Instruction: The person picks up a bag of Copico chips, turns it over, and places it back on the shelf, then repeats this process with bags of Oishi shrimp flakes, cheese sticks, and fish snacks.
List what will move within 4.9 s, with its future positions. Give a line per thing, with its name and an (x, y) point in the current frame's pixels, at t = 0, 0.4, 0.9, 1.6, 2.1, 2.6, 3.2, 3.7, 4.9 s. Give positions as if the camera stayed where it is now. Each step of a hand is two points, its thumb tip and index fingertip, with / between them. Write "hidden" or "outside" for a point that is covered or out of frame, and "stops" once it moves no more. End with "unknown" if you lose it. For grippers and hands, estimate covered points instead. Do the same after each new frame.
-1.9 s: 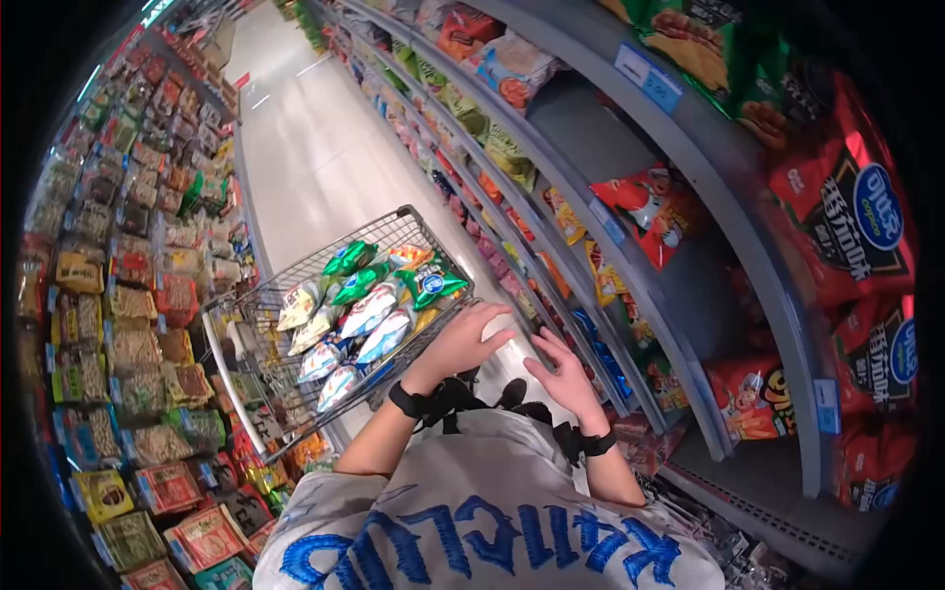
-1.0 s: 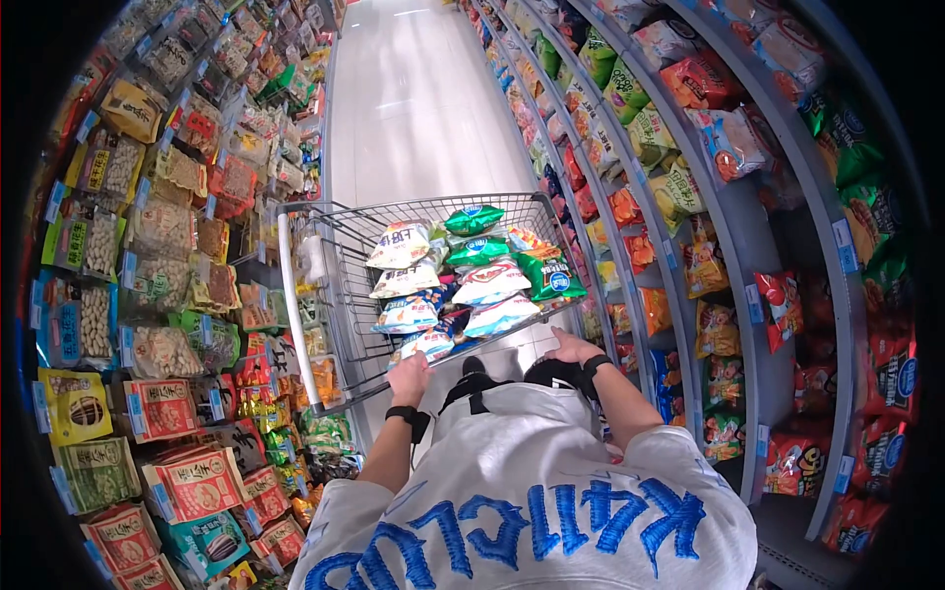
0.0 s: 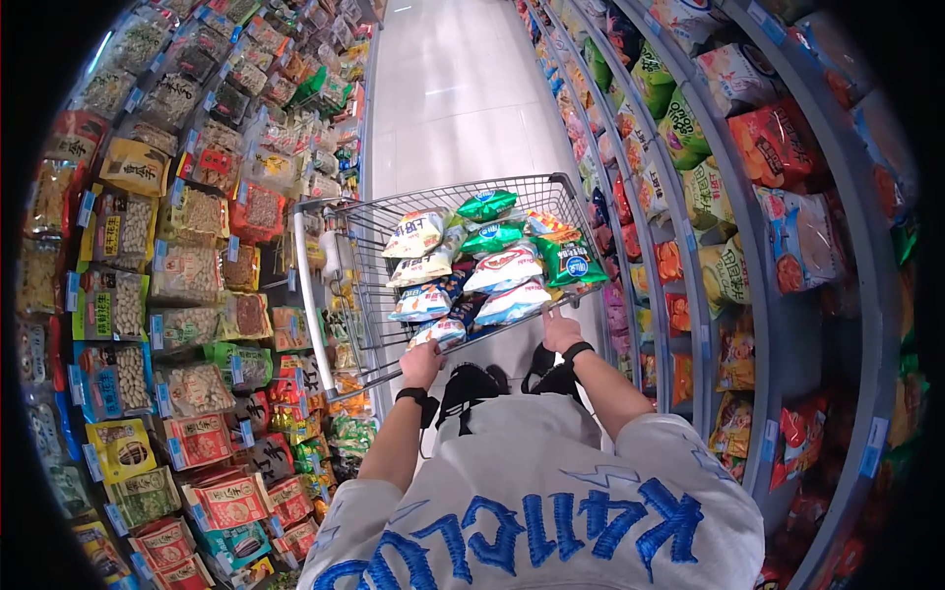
wire shopping cart: (447, 277) (439, 246) (432, 223) (446, 180) stops
green Copico chip bag: (570, 263) (570, 263) (570, 263) (540, 240) (525, 246) (542, 258) (556, 321) (644, 322) (680, 370)
left hand: (445, 360)/(434, 356) (429, 321)/(421, 315) (413, 292)/(409, 287) (549, 179)/(543, 177) (539, 183)/(524, 188) (519, 183)/(520, 187) (538, 248)/(565, 231) (638, 347)/(663, 340) (719, 379)/(735, 359)
right hand: (548, 340)/(545, 310) (543, 313)/(536, 282) (527, 301)/(520, 262) (558, 216)/(570, 191) (559, 198)/(564, 193) (569, 203)/(568, 200) (570, 327)/(577, 307) (635, 470)/(665, 419) (711, 442)/(731, 430)

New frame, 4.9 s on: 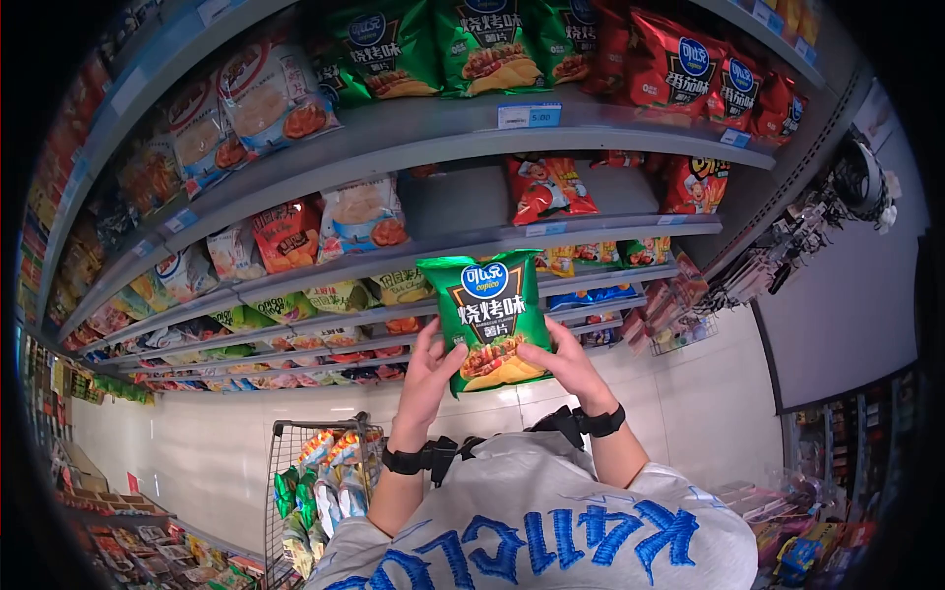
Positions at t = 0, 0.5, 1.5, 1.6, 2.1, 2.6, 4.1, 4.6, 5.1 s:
green Copico chip bag: (492, 320) (466, 311) (490, 338) (492, 338) (503, 312) (482, 336) (503, 333) (501, 329) (486, 348)
left hand: (462, 348)/(451, 320) (471, 353)/(452, 313) (480, 362)/(467, 333) (481, 363)/(468, 334) (497, 363)/(474, 331) (466, 358)/(468, 339) (459, 352)/(439, 310) (430, 342)/(474, 360) (412, 337)/(449, 337)
right hand: (518, 351)/(515, 318) (517, 354)/(518, 309) (514, 373)/(509, 344) (514, 373)/(510, 343) (519, 353)/(527, 319) (534, 349)/(536, 308) (538, 346)/(554, 295) (567, 325)/(534, 331) (525, 353)/(526, 317)

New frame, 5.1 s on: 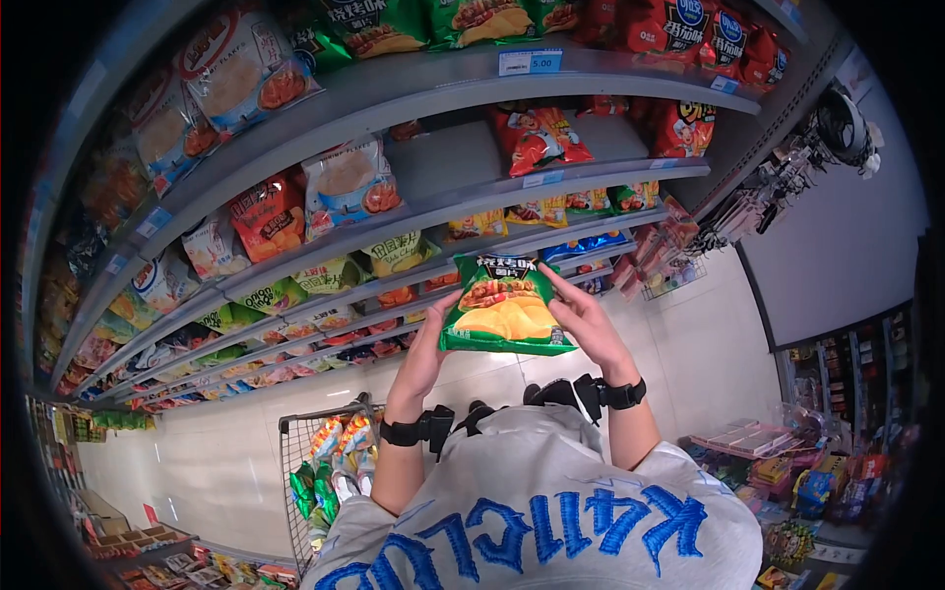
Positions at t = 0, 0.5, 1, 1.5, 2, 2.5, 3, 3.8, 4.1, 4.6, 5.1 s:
green Copico chip bag: (503, 305) (491, 260) (559, 90) outside outside (559, 1) stops
left hand: (427, 303)/(464, 298) (470, 293)/(456, 255) (543, 129)/(524, 85) (560, 16)/outside (563, 14)/outside (569, 29)/outside (436, 246)/(399, 216) (333, 540)/(323, 534) (343, 558)/(338, 557) (309, 527)/(309, 528) (297, 519)/(295, 524)
right hand: (548, 305)/(542, 268) (533, 302)/(543, 236) (632, 109)/(657, 62) (610, 35)/(628, 5) (576, 43)/(606, 4) (570, 70)/(602, 19) (461, 288)/(451, 235) (350, 508)/(327, 486) (342, 518)/(320, 504) (303, 497)/(294, 477) (284, 489)/(287, 486)

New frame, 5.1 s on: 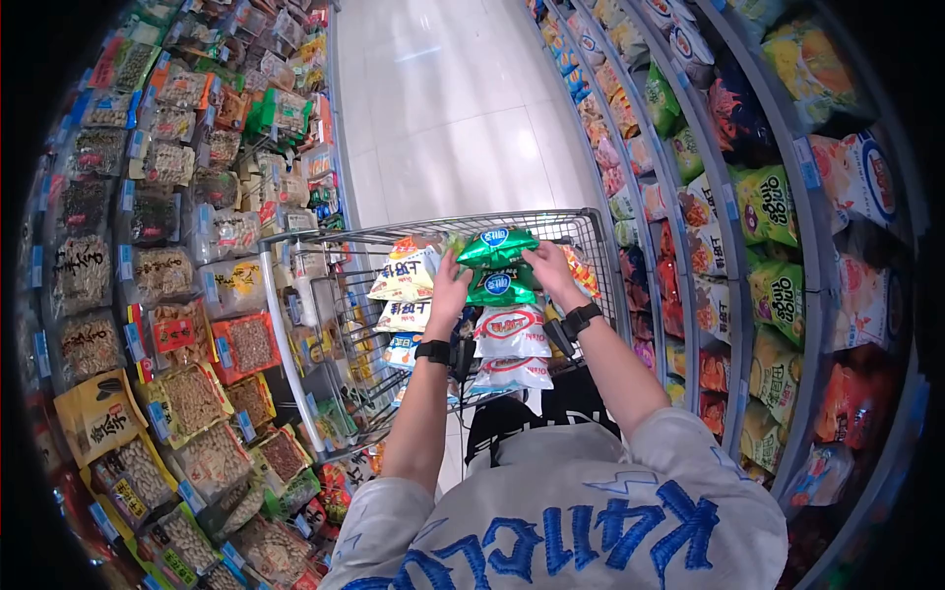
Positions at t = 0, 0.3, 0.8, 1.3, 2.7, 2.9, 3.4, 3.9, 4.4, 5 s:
green Copico chip bag: (496, 248) (501, 277) (566, 402) (666, 502) (743, 571) (735, 572) (730, 571) (727, 580) (723, 589) outside
left hand: (472, 271)/(453, 250) (456, 309)/(432, 271) (532, 461)/(515, 400) (643, 557)/(658, 510) outside/(738, 584) outside/(744, 575) (722, 587)/(748, 573) outside/(740, 582) outside/(744, 580) outside/(723, 588)
right hand: (521, 252)/(521, 249) (542, 281)/(546, 289) (625, 477)/(626, 445) (642, 581)/(685, 539) outside outside outside outside outside outside

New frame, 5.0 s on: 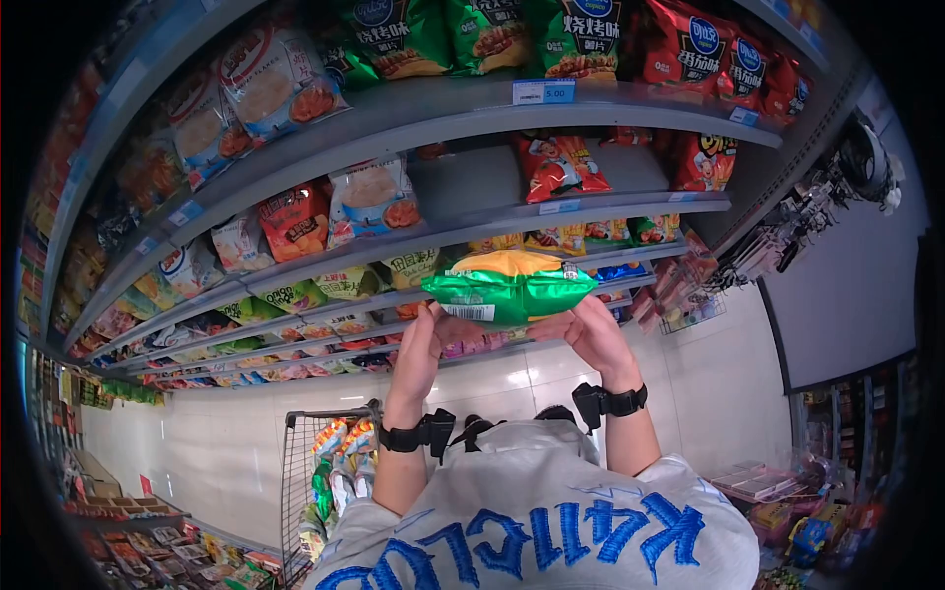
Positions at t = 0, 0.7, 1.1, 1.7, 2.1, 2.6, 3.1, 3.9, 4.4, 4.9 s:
green Copico chip bag: (508, 289) (491, 294) (491, 272) (459, 49) (450, 21) (489, 24) (484, 31) stops
left hand: (423, 309)/(465, 306) (457, 324)/(447, 295) (466, 309)/(437, 263) (422, 95)/(392, 65) (432, 59)/(399, 29) (476, 59)/(440, 16) (473, 60)/(432, 18) (403, 425)/(378, 416) (338, 529)/(324, 522) (314, 541)/(314, 540)
right hand: (572, 301)/(541, 287) (543, 324)/(537, 272) (527, 301)/(531, 248) (518, 78)/(518, 37) (499, 41)/(523, 1) (509, 59)/(533, 22) (517, 130)/(526, 79) (450, 428)/(434, 406) (378, 524)/(366, 506) (332, 511)/(324, 497)

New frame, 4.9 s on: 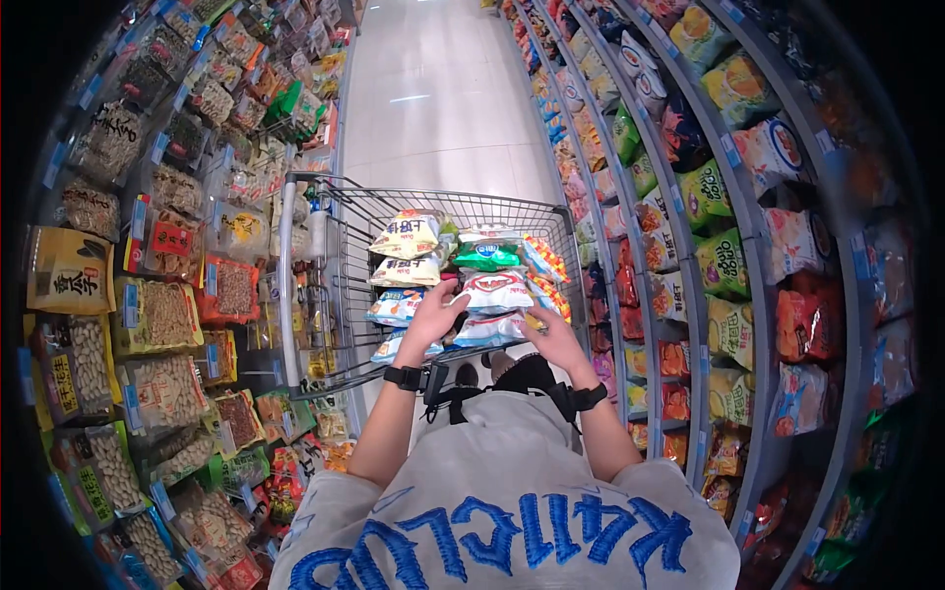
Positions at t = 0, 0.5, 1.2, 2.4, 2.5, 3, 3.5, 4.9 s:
green Copico chip bag: (486, 258) (487, 255) (512, 256) (677, 469) (676, 484) (683, 526) (715, 515) (737, 492)
left hand: (469, 297)/(455, 281) (472, 263)/(462, 254) (485, 263)/(476, 244) (666, 484)/(683, 453) (663, 516)/(687, 478) (680, 549)/(692, 534) (713, 527)/(734, 509) (721, 528)/(740, 498)
right hand: (521, 329)/(528, 309) (509, 263)/(519, 248) (532, 270)/(529, 269) (678, 514)/(680, 496) (673, 528)/(685, 510) (681, 568)/(690, 553) (710, 543)/(715, 537) (713, 535)/(731, 528)

